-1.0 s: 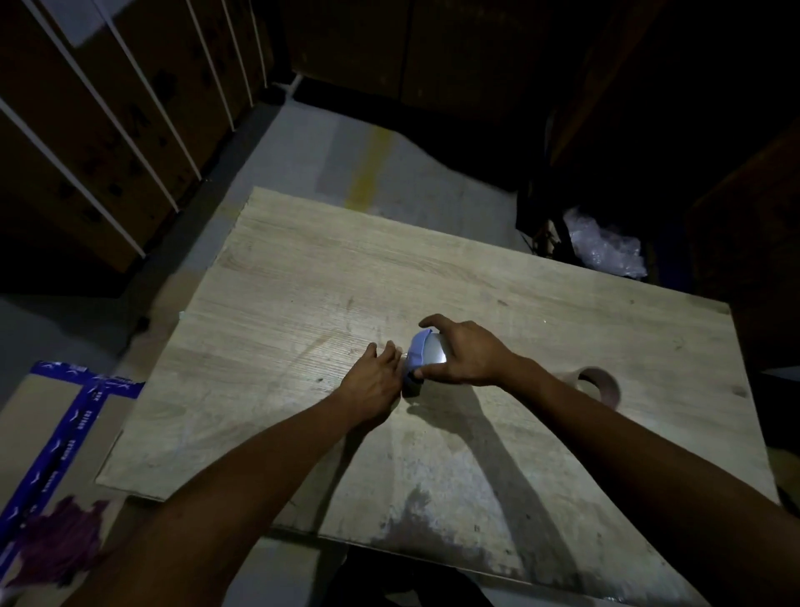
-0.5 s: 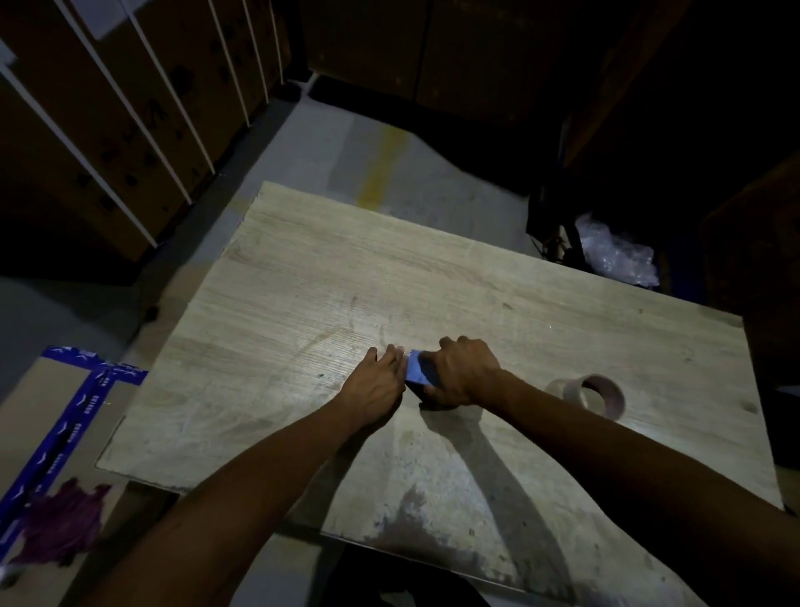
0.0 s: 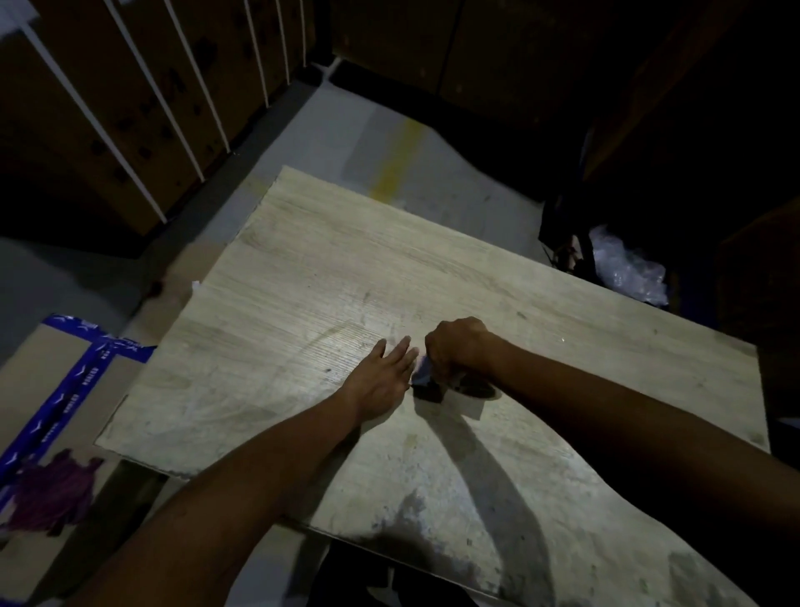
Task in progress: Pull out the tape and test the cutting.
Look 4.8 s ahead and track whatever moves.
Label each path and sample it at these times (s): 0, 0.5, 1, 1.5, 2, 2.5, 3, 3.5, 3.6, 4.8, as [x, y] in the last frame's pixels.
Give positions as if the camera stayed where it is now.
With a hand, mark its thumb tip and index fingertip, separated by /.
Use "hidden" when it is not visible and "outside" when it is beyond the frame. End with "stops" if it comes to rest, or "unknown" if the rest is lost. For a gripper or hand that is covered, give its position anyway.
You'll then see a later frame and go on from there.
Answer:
blue tape dispenser with clear tape roll: [448, 379] [420, 369] [482, 401] [511, 391] [534, 410] [570, 440] [606, 452] [598, 444] [591, 444] [522, 390]
left hand: [403, 381]/[411, 353] [400, 356]/[411, 357] [401, 384]/[412, 358] [424, 344]/[429, 347] [478, 329]/[486, 352] [547, 363]/[548, 393] [598, 374]/[593, 387] [574, 385]/[581, 393] [555, 387]/[565, 394] [477, 359]/[478, 367]
right hand: [431, 375]/[447, 359] [408, 370]/[413, 353] [455, 377]/[456, 369] [490, 368]/[494, 387] [546, 387]/[516, 389] [593, 419]/[541, 402] [639, 426]/[582, 405] [630, 445]/[613, 448] [622, 450]/[612, 448] [558, 383]/[553, 370]

